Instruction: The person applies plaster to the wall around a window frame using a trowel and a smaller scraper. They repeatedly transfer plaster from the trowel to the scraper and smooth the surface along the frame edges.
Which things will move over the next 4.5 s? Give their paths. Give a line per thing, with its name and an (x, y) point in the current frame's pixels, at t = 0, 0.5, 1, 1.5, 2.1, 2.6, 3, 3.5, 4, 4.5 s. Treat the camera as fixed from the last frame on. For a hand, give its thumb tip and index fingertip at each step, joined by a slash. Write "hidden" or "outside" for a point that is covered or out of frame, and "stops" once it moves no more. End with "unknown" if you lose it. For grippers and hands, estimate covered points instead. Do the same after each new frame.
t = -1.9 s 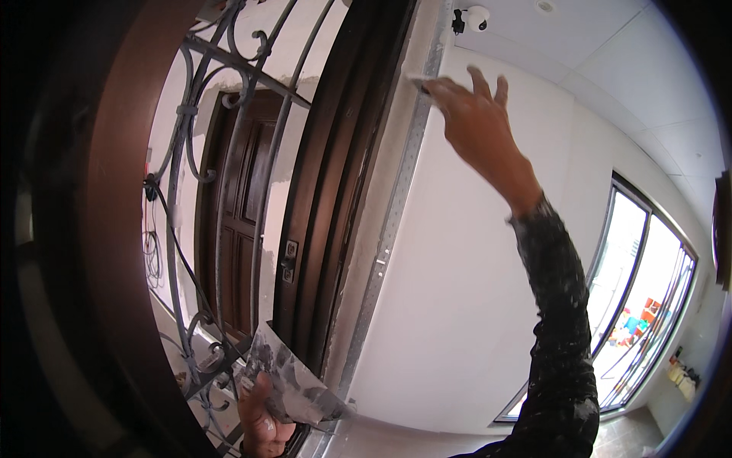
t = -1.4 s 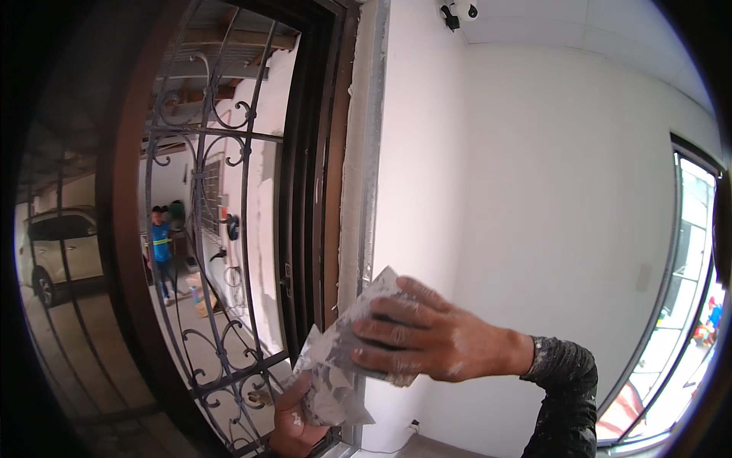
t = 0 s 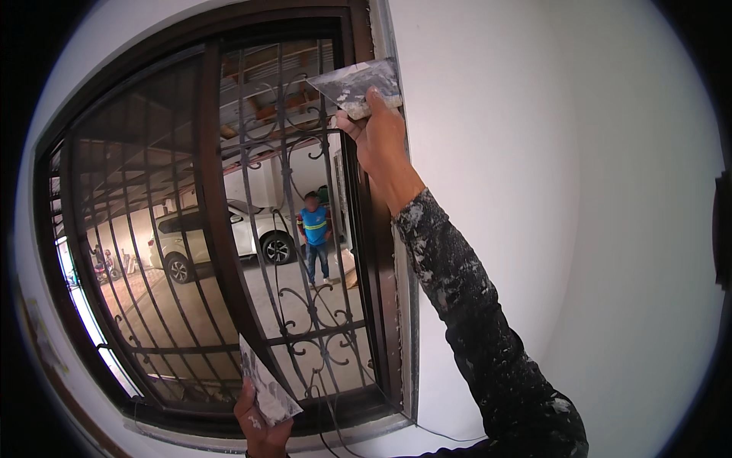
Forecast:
metal scraper loaded with plaster: (267, 389) (267, 393) (261, 402) (294, 398) (321, 416) (246, 383) (240, 375) (293, 427) (348, 430) (371, 449)
dark-bladed metal scraper: (358, 88) (354, 43) (352, 8) (372, 116) (370, 386) (331, 395) (286, 413) (343, 431) (372, 441) (450, 455)
left hand: (261, 386)/(262, 369) (276, 397)/(264, 378) (256, 400)/(248, 381) (267, 390)/(283, 375) (330, 431)/(321, 397) (247, 401)/(228, 371) (226, 396)/(230, 371) outside/(293, 433) (324, 408)/(355, 410) (354, 428)/(381, 428)
right hand: (376, 90)/(361, 91) (365, 44)/(357, 45) (359, 6)/(357, 9) (385, 109)/(374, 107) (402, 401)/(370, 391) (347, 397)/(342, 395) (302, 413)/(303, 415) (353, 423)/(340, 420) outside/(372, 440) outside/(458, 457)

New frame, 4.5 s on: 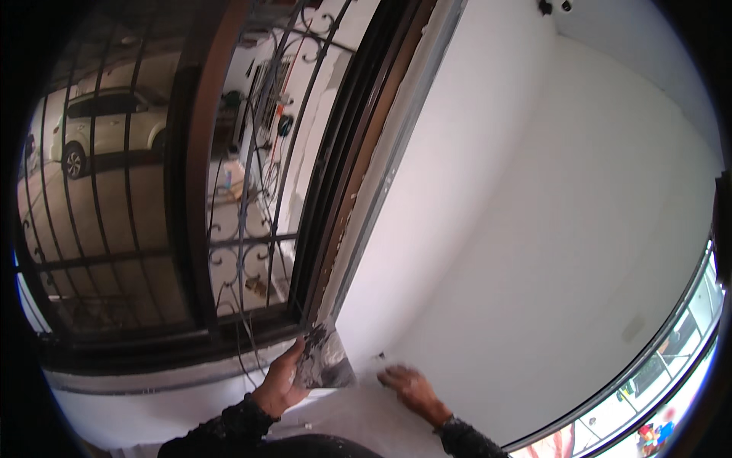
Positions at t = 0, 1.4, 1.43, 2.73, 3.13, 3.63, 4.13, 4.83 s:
metal scraper loaded with plaster: (320, 361) (291, 275) (292, 274) (286, 300) (286, 298) (284, 299) (286, 300) (291, 303)
dark-bladed metal scraper: (372, 372) (356, 295) (352, 294) (466, 72) (465, 70) (468, 72) (470, 67) (476, 66)
left hand: (303, 338)/(325, 338) (274, 262)/(294, 258) (274, 263)/(295, 257) (271, 294)/(277, 277) (267, 294)/(277, 278) (266, 292)/(275, 278) (268, 295)/(280, 282) (273, 298)/(279, 283)
right hand: (398, 389)/(380, 374) (361, 300)/(372, 294) (359, 298)/(371, 292) (473, 58)/(476, 61) (472, 54)/(474, 55) (475, 57)/(484, 61) (477, 52)/(480, 55) (480, 52)/(489, 52)

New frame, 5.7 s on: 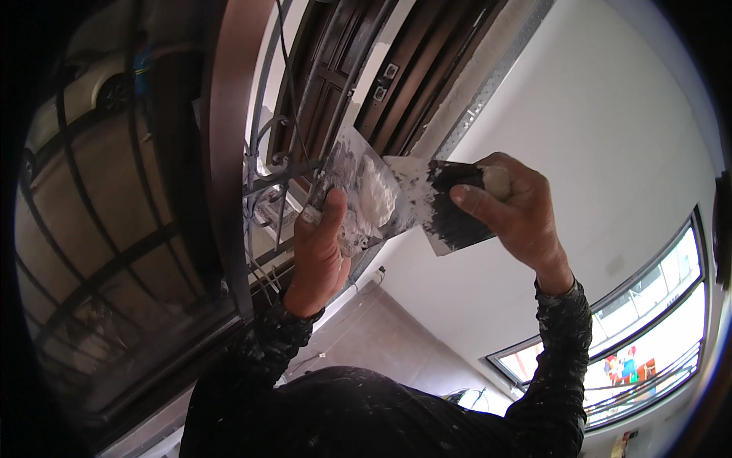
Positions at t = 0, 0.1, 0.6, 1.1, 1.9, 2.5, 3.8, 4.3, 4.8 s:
metal scraper loaded with plaster: (360, 197) (365, 196) (363, 204) (347, 212) (344, 218) (341, 206) (343, 219) (347, 196) (374, 192)
dark-bladed metal scraper: (448, 200) (447, 206) (488, 117) outside outside outside outside outside outside
left hand: (336, 197)/(345, 169) (345, 199)/(351, 169) (338, 216)/(334, 182) (313, 213)/(319, 184) (312, 218)/(313, 187) (317, 198)/(327, 176) (326, 204)/(342, 198) (329, 177)/(354, 172) (358, 164)/(382, 161)
right hand: (455, 188)/(465, 181) (456, 194)/(464, 186) (510, 112)/(520, 115) outside outside outside unknown

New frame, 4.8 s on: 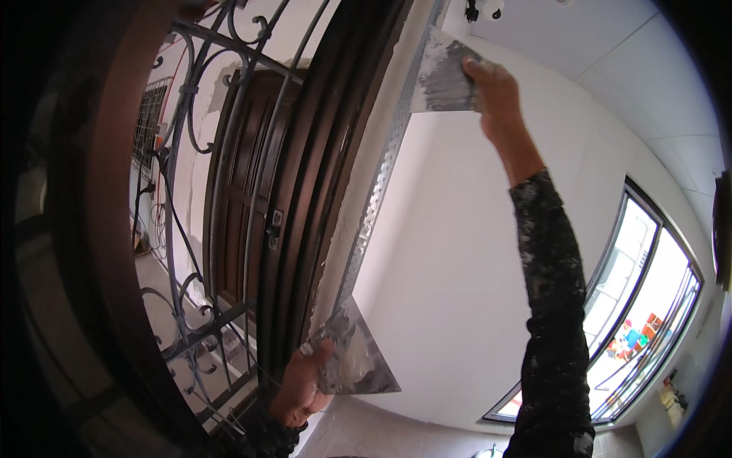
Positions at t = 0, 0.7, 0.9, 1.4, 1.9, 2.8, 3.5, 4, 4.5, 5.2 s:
metal scraper loaded with plaster: (349, 357) (338, 365) (333, 368) (334, 370) (327, 372) (379, 331) (355, 336) (333, 343) (325, 353) (325, 364)
dark-bladed metal scraper: (444, 76) (419, 86) (440, 116) (457, 64) (462, 42) (455, 260) (473, 177) (452, 98) (469, 67) (497, 47)
left hand: (328, 339)/(345, 324) (314, 350)/(333, 335) (311, 353)/(331, 338) (311, 355)/(329, 342) (307, 358)/(324, 347) (353, 315)/(373, 302) (328, 320)/(350, 305) (311, 329)/(329, 316) (306, 340)/(323, 330) (305, 354)/(320, 344)
right hand: (465, 56)/(467, 64) (436, 73)/(445, 81) (458, 94)/(464, 104) (444, 50)/(445, 33) (447, 30)/(460, 19) (450, 228)/(444, 225) (474, 151)/(475, 133) (444, 82)/(439, 59) (464, 47)/(474, 34) (491, 28)/(493, 18)

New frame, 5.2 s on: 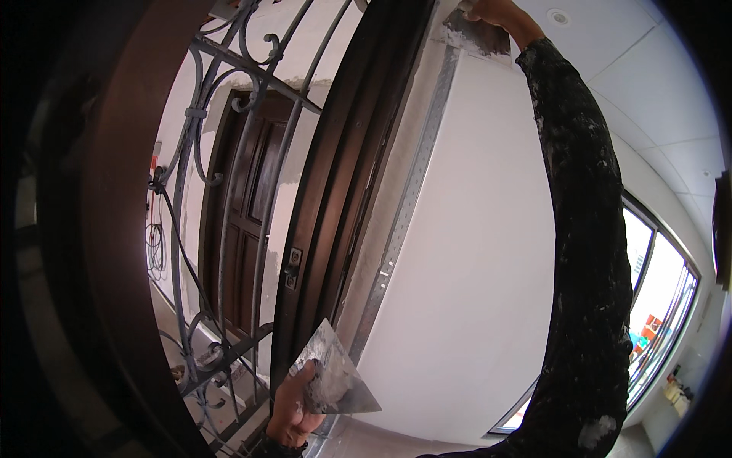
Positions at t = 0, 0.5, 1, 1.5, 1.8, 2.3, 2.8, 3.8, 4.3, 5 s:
metal scraper loaded with plaster: (332, 376) (342, 382) (371, 379) (325, 392) (314, 388) (313, 376) (316, 363) (375, 404) (334, 432) outside
dark-bladed metal scraper: (476, 32) (511, 69) (502, 307) (459, 63) (451, 55) (459, 19) (461, 0) (438, 367) (457, 406) (430, 205)
left hand: (307, 363)/(325, 354) (309, 360)/(338, 342) (334, 360)/(360, 341) (293, 378)/(317, 359) (284, 370)/(309, 358) (285, 358)/(308, 353) (285, 343)/(310, 339) (347, 383)/(366, 365) (322, 417)/(338, 402) outside/(235, 443)
right hand: (467, 15)/(467, 6) (513, 27)/(494, 26) (488, 279)/(470, 260) (447, 42)/(442, 26) (435, 33)/(429, 16) (443, 2)/outside outside (426, 331)/(416, 325) (469, 384)/(452, 380) (447, 248)/(440, 287)

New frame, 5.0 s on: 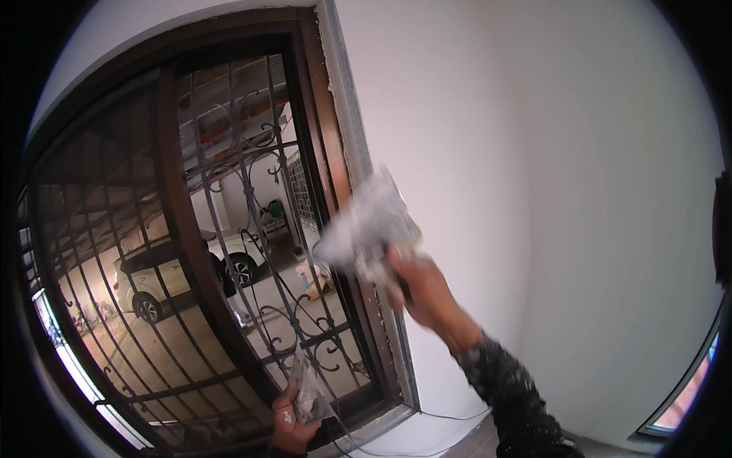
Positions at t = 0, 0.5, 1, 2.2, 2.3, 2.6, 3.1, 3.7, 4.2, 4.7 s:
metal scraper loaded with plaster: (307, 392) (280, 403) (279, 403) (369, 353) (369, 353) (377, 346) (337, 357) (340, 346) (335, 348) (333, 344)
dark-bladed metal scraper: (368, 227) (321, 122) (305, 45) (507, 395) (500, 398) (437, 383) (382, 353) (365, 115) (378, 114) (386, 113)
left hand: (288, 381)/(301, 374) (271, 400)/(268, 385) (271, 402)/(275, 387) (346, 347)/(366, 335) (347, 347)/(367, 335) (359, 355)/(368, 343) (325, 370)/(338, 348) (319, 354)/(335, 347) (312, 354)/(336, 350) (313, 346)/(330, 343)
right hand: (395, 252)/(390, 281) (333, 131)/(333, 151) (318, 49)/(319, 61) (503, 415)/(498, 392) (488, 421)/(489, 400) (449, 399)/(444, 382) (399, 369)/(387, 356) (358, 100)/(373, 95) (370, 99)/(384, 91) (379, 96)/(390, 87)

